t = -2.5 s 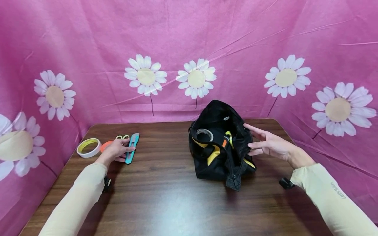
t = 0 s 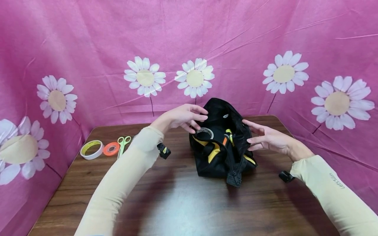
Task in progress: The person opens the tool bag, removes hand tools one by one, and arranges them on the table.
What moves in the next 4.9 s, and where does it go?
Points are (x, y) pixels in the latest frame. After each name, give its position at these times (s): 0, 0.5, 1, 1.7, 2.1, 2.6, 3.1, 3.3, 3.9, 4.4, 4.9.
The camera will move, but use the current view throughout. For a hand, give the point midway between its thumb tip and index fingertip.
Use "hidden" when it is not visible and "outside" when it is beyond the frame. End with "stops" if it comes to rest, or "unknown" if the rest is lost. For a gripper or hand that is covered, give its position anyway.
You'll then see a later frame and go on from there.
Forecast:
black, orange and white utility knife: (226, 142) (226, 142) (226, 142) (226, 142) (226, 140) (226, 139) (226, 137) (226, 137) (227, 134) (225, 132) (226, 128)
left hand: (211, 115) (226, 114) (235, 120) (236, 132) (234, 137) (235, 138) (235, 130) (233, 130) (232, 127) (233, 131) (231, 122)

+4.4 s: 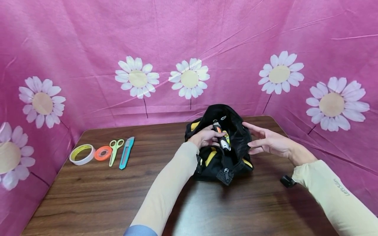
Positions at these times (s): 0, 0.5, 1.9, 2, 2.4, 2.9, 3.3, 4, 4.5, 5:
black, orange and white utility knife: (221, 134) (222, 130) (159, 127) (153, 130) (138, 140) (134, 149) (138, 153) stops
left hand: (229, 132) (227, 124) (164, 114) (159, 118) (143, 130) (137, 144) (140, 149) stops

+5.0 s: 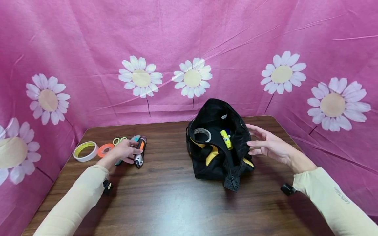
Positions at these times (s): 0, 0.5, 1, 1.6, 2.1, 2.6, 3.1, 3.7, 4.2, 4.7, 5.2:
left hand: (142, 149) (139, 149) (136, 149) (141, 143) (169, 128) (205, 117) (228, 110) (232, 121) (228, 128) (230, 134) (235, 136)

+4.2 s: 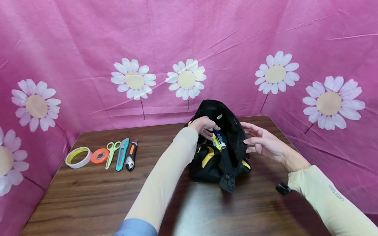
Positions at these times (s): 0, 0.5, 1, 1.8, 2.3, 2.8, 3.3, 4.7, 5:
yellow glue stick: (216, 142) (216, 142) (225, 141) (226, 143) (224, 137) (221, 128) (221, 129) (178, 128) (160, 138)
left hand: (222, 129) (225, 135) (230, 137) (230, 139) (230, 135) (229, 125) (230, 125) (188, 123) (169, 133)

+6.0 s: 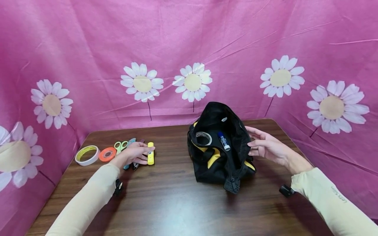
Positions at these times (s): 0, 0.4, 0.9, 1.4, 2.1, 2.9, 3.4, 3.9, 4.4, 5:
left hand: (155, 149) (156, 149) (156, 151) (155, 150) (152, 147) (175, 129) (202, 117) (228, 112) (235, 112) (230, 123)

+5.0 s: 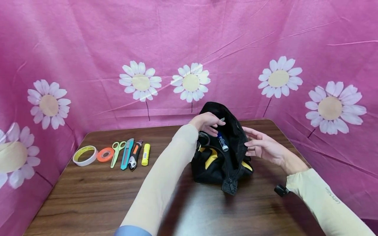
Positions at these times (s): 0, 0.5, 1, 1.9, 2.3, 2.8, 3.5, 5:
blue and white glue stick: (222, 142) (222, 142) (224, 144) (224, 140) (224, 139) (224, 138) (224, 136) (224, 132)
left hand: (228, 123) (228, 132) (227, 137) (230, 139) (230, 137) (230, 138) (232, 135) (232, 130)

